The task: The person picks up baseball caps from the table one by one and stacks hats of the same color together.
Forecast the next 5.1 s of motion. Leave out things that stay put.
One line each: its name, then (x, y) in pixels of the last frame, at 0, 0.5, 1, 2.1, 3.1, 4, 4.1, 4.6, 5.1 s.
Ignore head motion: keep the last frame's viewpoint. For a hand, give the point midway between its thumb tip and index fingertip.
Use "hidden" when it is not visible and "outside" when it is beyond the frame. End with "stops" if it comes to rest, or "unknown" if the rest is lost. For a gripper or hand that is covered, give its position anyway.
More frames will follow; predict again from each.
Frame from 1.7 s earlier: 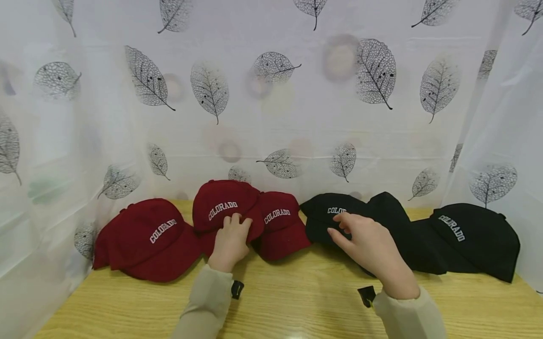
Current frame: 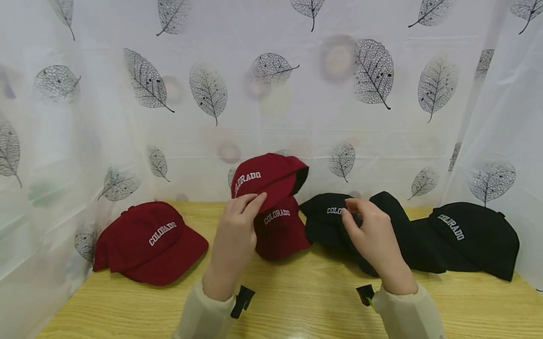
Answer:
red Colorado baseball cap: (266, 182) (311, 193) (331, 203) (338, 210) (320, 240) (298, 243) (291, 246) (268, 259) (266, 267)
left hand: (259, 203) (291, 220) (313, 237) (289, 231) (268, 206) (250, 215) (246, 217) (228, 232) (225, 245)
right hand: (344, 208) (369, 190) (379, 191) (373, 194) (375, 206) (342, 207) (336, 210) (310, 227) (306, 235)

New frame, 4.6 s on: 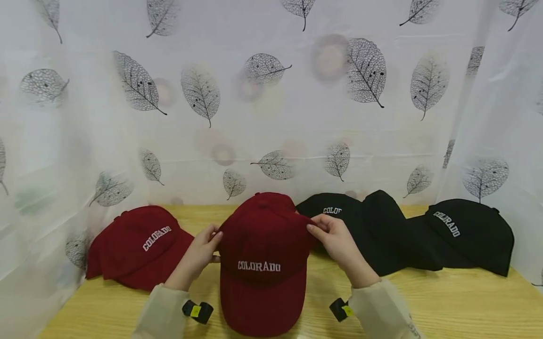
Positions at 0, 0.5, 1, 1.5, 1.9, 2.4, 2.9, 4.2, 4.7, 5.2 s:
red Colorado baseball cap: (264, 262) (263, 270) (262, 274) (262, 278) (262, 278) (262, 278) (260, 274) (254, 275) stops
left hand: (224, 235) (221, 248) (220, 255) (227, 245) (239, 241) (235, 232) (230, 224) (227, 232) (222, 239) (225, 237)
right hand: (306, 228) (303, 236) (301, 243) (301, 245) (304, 245) (298, 240) (298, 244) (298, 249) (301, 244) (301, 245)

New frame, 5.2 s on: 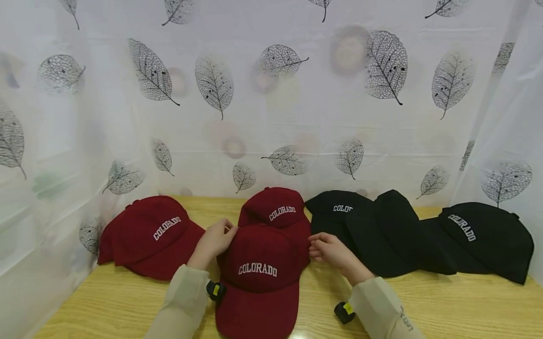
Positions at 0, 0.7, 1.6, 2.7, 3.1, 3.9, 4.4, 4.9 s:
red Colorado baseball cap: (260, 272) (259, 273) (246, 279) (241, 276) (253, 268) (259, 250) (258, 261) (258, 261)
red Colorado baseball cap: (277, 211) (277, 211) (276, 216) (309, 187) (311, 185) (304, 186) (291, 186) (270, 187)
left hand: (234, 230) (231, 231) (223, 231) (219, 224) (223, 220) (231, 211) (226, 193) (228, 183)
right hand: (311, 242) (312, 237) (307, 237) (321, 218) (324, 216) (319, 218) (313, 221) (308, 232)

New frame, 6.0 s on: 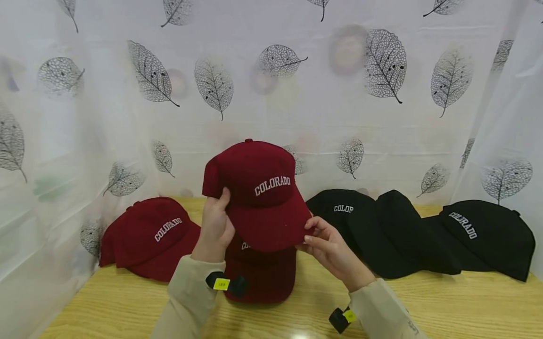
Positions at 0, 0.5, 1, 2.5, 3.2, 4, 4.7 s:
red Colorado baseball cap: (259, 192) (276, 207) (294, 226) (275, 226) (259, 235) (261, 240) (261, 245)
left hand: (225, 181) (240, 185) (257, 194) (243, 215) (228, 227) (233, 235) (234, 241)
right hand: (306, 233) (326, 208) (338, 206) (319, 217) (296, 234) (297, 241) (293, 246)

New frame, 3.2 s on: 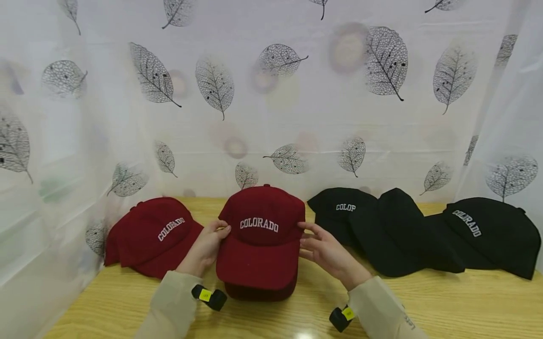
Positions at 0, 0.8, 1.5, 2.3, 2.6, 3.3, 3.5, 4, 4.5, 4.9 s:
red Colorado baseball cap: (261, 234) (263, 239) (264, 243) (264, 245) (267, 246) (276, 259) (276, 261) stops
left hand: (230, 226) (235, 234) (236, 240) (235, 244) (237, 244) (242, 258) (244, 259) (235, 247) (247, 218) (251, 220)
right hand: (298, 232) (298, 239) (295, 245) (294, 246) (295, 247) (304, 264) (305, 267) (312, 249) (309, 217) (303, 218)

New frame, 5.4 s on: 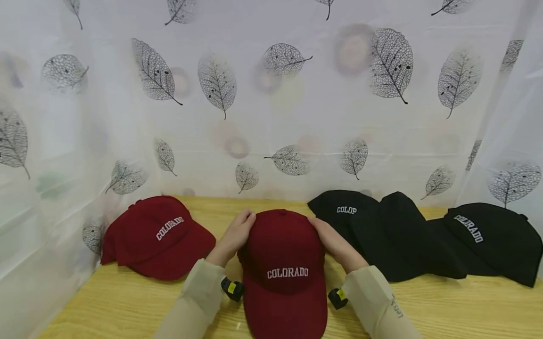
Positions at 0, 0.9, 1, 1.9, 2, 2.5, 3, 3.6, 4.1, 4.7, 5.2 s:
red Colorado baseball cap: (283, 271) (287, 274) (288, 273) (288, 272) (287, 272) (288, 272) (286, 272) (266, 247) (262, 240) stops
left hand: (254, 218) (260, 221) (259, 219) (258, 226) (257, 227) (241, 264) (248, 273) (233, 250) (231, 245) (231, 253) (236, 256)
right hand: (305, 224) (314, 216) (312, 217) (314, 220) (314, 220) (325, 250) (320, 272) (296, 259) (289, 252) (288, 256) (287, 258)

